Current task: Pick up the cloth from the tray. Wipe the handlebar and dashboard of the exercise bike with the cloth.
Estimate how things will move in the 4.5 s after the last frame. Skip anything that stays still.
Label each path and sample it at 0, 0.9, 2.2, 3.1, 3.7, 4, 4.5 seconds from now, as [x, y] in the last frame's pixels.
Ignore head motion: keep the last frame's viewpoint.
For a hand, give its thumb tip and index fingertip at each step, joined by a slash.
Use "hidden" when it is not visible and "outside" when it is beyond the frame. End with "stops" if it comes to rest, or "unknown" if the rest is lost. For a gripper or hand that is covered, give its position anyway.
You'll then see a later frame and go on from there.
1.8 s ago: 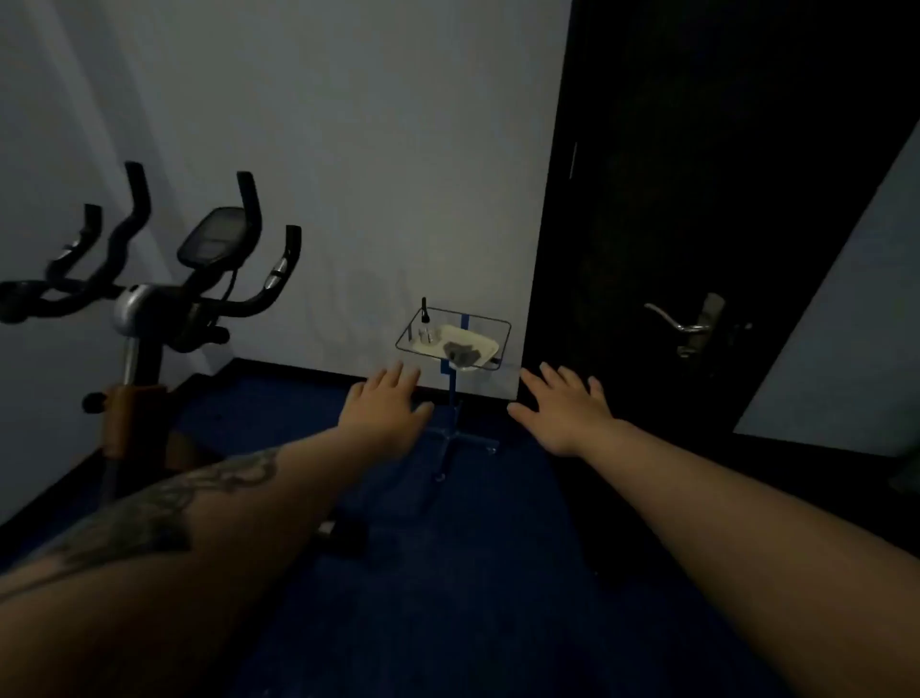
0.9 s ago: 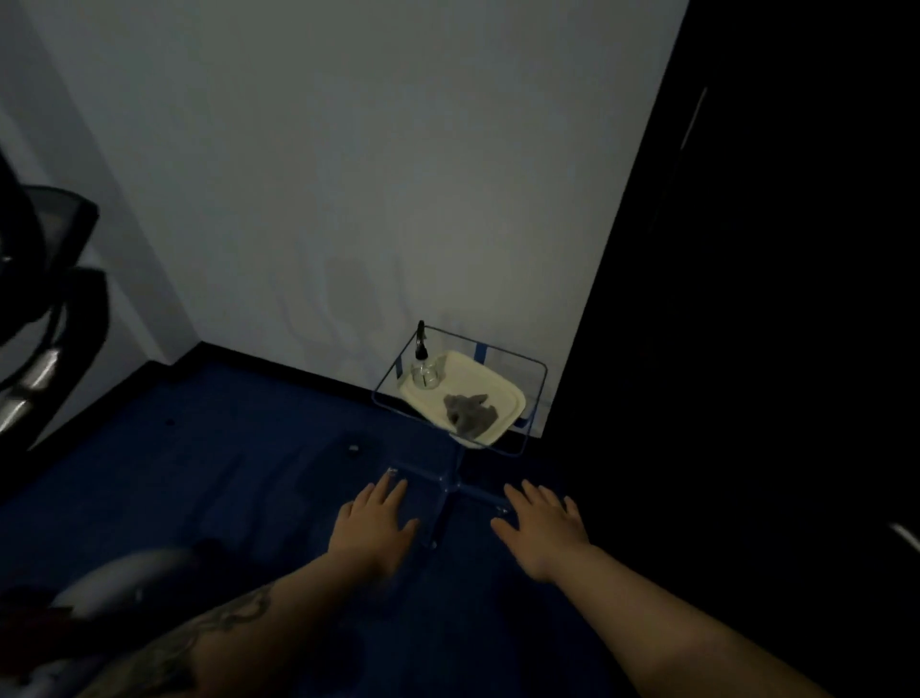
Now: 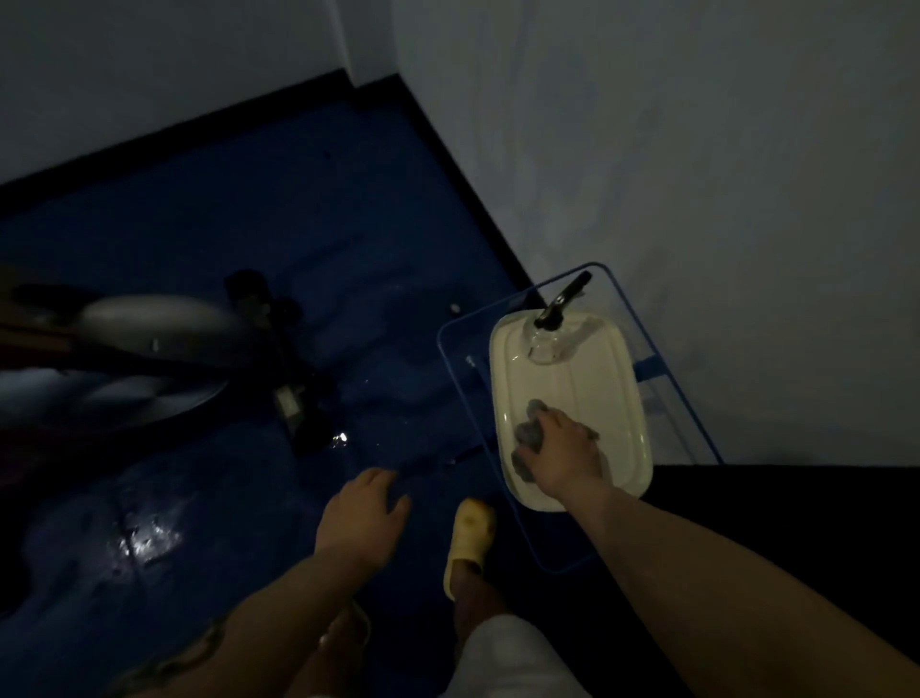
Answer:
gray cloth: [532, 438] [237, 608] outside outside outside outside outside
left hand: [406, 490]/[395, 464] outside outside outside outside outside outside
right hand: [521, 445]/[531, 415] [265, 568]/[268, 575] outside outside outside outside outside

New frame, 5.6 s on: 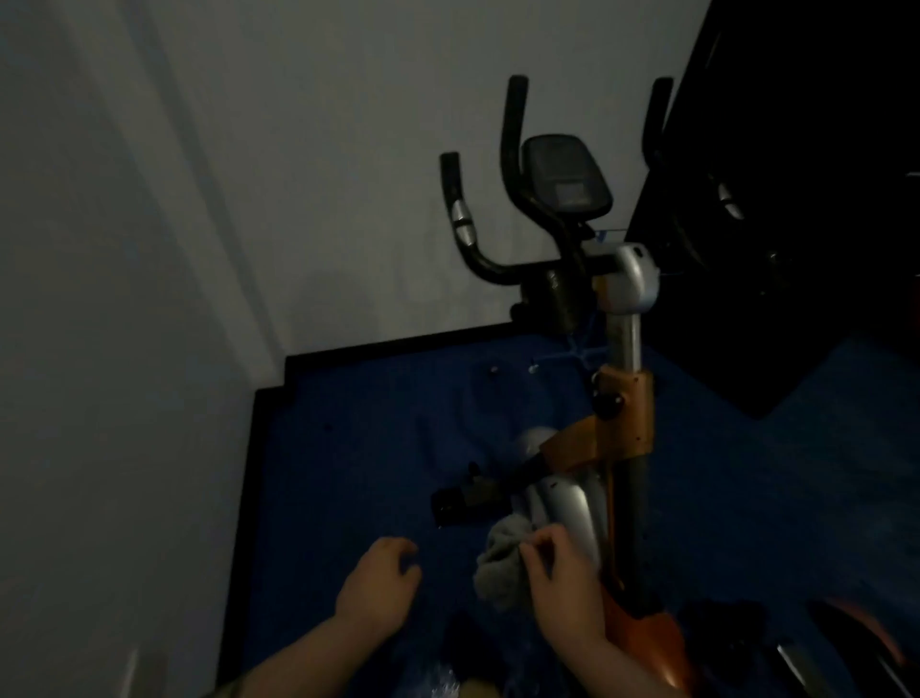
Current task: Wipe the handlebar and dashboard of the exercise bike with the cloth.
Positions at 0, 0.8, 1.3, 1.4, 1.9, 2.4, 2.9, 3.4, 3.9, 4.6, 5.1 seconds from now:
gray cloth: [503, 561] [527, 271] [533, 270] [541, 291] [551, 293] [548, 256] [550, 284] [550, 288] [548, 264] [545, 270] [543, 262]
left hand: [416, 558]/[417, 542] [515, 266]/[538, 263] [511, 267]/[534, 269] [509, 266]/[533, 268] [525, 266]/[549, 270] [518, 260]/[550, 272] [513, 259]/[545, 275] [510, 263]/[544, 278] [520, 261]/[547, 276] [514, 262]/[545, 279] [514, 262]/[543, 283]
right hand: [522, 545]/[527, 553] [532, 259]/[528, 260] [531, 264]/[530, 266] [538, 289]/[537, 293] [551, 293]/[559, 291] [539, 250]/[544, 242] [532, 266]/[539, 278] [537, 272]/[547, 284] [533, 249]/[540, 259] [533, 266]/[539, 256] [527, 252]/[535, 252]

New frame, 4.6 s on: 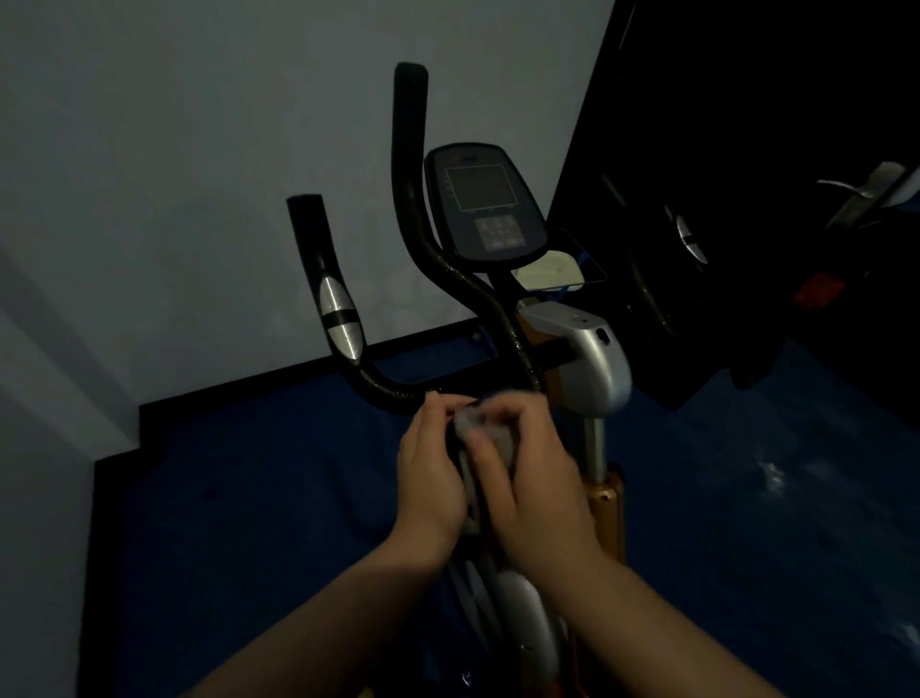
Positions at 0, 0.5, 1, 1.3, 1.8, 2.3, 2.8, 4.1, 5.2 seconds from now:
gray cloth: [487, 443] [480, 412] [484, 431] [533, 421] [537, 446] [552, 454] [532, 381] [487, 302] [534, 365]
left hand: [430, 392]/[481, 408] [430, 391]/[477, 409] [433, 392]/[484, 411] [487, 376]/[511, 399] [456, 379]/[495, 392] [435, 385]/[471, 397] [473, 396]/[489, 377] [361, 193]/[364, 204] [352, 187]/[350, 208]
right hand: [465, 435]/[474, 415] [451, 394]/[464, 395] [460, 423]/[463, 417] [530, 368]/[531, 377] [547, 398]/[529, 413] [563, 419]/[544, 435] [517, 387]/[528, 391] [464, 286]/[485, 288] [523, 346]/[537, 363]

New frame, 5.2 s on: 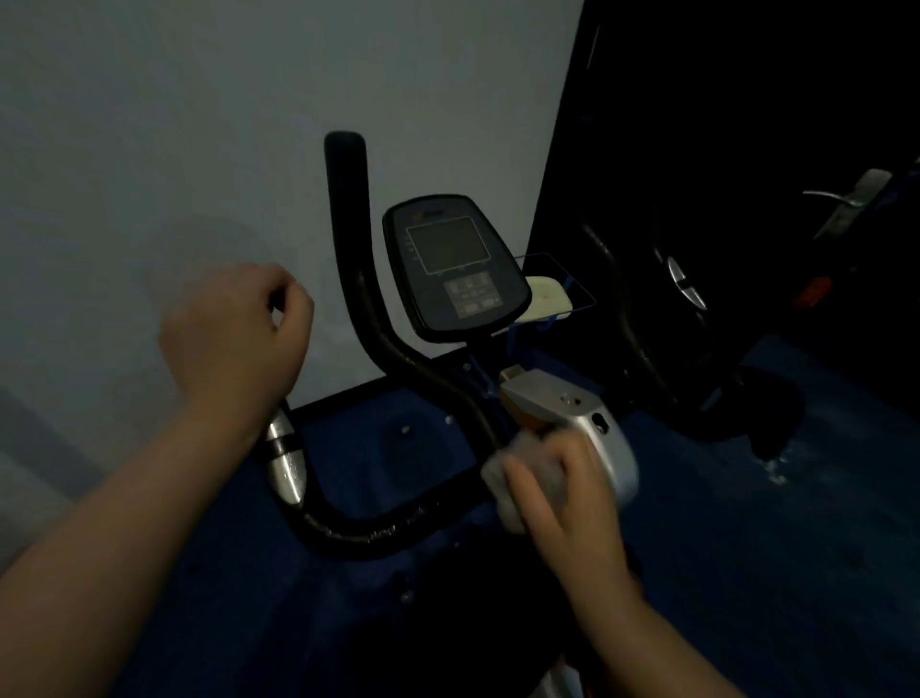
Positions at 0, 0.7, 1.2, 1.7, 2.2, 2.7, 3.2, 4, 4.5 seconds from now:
gray cloth: [520, 482] [413, 366] [369, 331] [361, 324] [352, 297] [356, 320] [351, 256] [358, 273] [418, 366]
right hand: [506, 459]/[525, 478] [386, 335]/[415, 337] [341, 287]/[372, 296] [333, 277]/[367, 278] [335, 292]/[348, 286] [331, 318]/[345, 313] [343, 213]/[355, 215] [347, 225]/[362, 231] [381, 330]/[405, 333]

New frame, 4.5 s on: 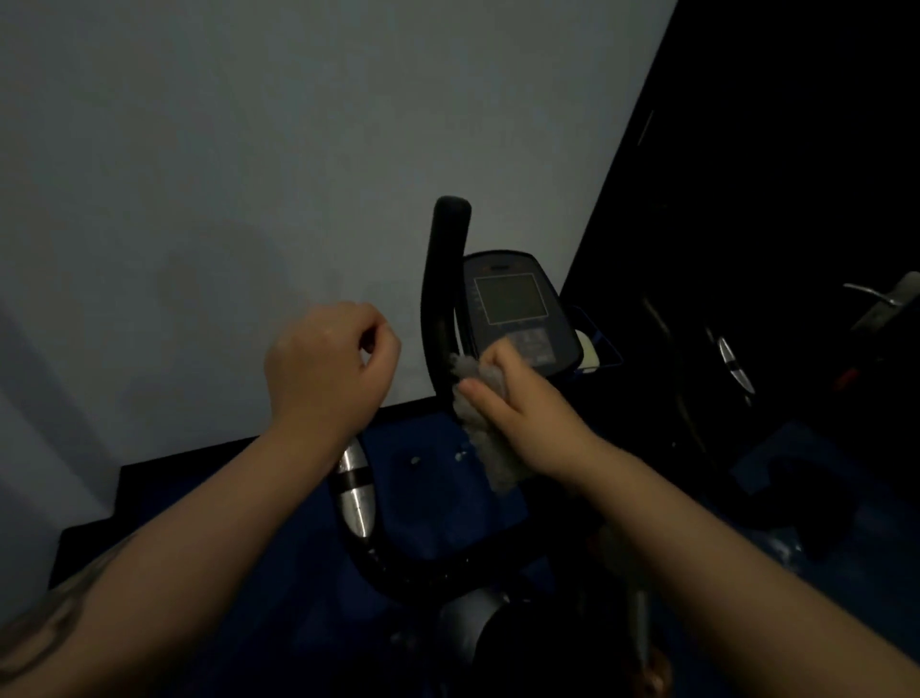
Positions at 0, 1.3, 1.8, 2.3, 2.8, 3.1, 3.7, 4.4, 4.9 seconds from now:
gray cloth: [489, 417] [548, 475] [441, 277] [423, 263] [424, 288] [416, 297] [420, 349] [513, 484] [516, 470]
left hand: [376, 327]/[380, 346] [370, 322]/[362, 342] [374, 335]/[372, 357] [373, 332]/[373, 362] [373, 328]/[370, 357] stops
right hand: [459, 378]/[479, 384] [533, 441]/[548, 440] [422, 274]/[434, 256] [409, 211]/[401, 193] [407, 237]/[406, 223] [395, 254]/[394, 241] [397, 332]/[393, 320] [479, 485]/[481, 469] [495, 438]/[506, 413]

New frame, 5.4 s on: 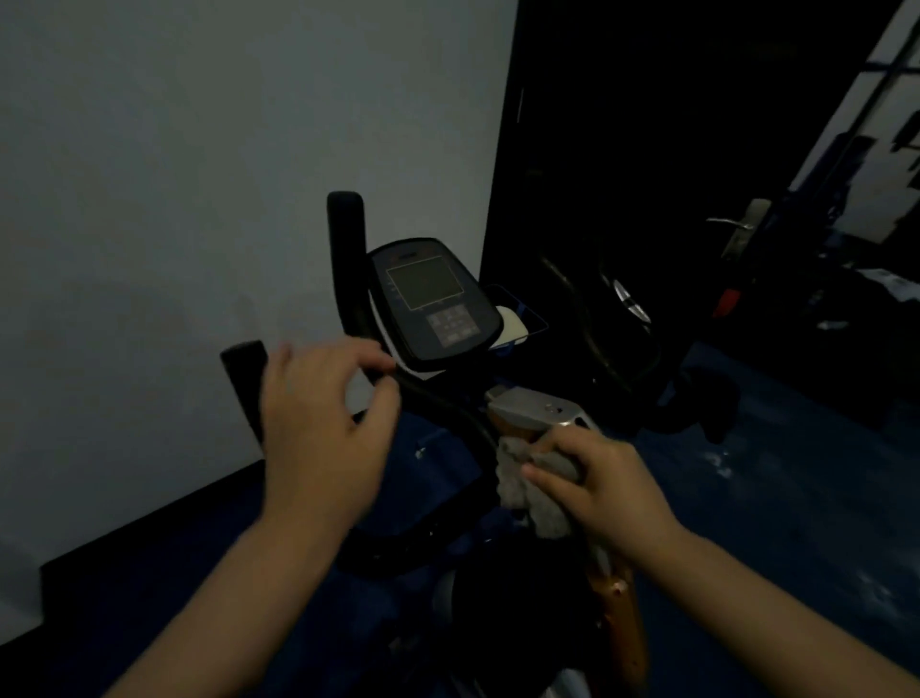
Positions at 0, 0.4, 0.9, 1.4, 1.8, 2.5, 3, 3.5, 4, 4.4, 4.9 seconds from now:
gray cloth: [535, 486] [542, 475] [522, 438] [471, 442] [417, 511] [427, 538] [360, 574] [295, 499] [270, 423] [223, 365] [337, 511]
left hand: [385, 377]/[395, 371] [531, 503]/[528, 462] [494, 496]/[484, 448] [400, 480]/[412, 451] [297, 402]/[312, 376] [291, 385]/[303, 362] [298, 378]/[309, 362] [224, 359]/[270, 332] [170, 361]/[242, 326] [152, 352]/[199, 312] [316, 414]/[339, 408]
right hand: [521, 468]/[534, 466] [543, 478]/[525, 452] [523, 431]/[519, 427] [450, 476]/[433, 456] [408, 519]/[377, 498] [429, 532]/[402, 489] [322, 516]/[362, 505] [306, 466]/[307, 436] [267, 430]/[279, 376] [229, 368]/[234, 316] [317, 519]/[350, 477]

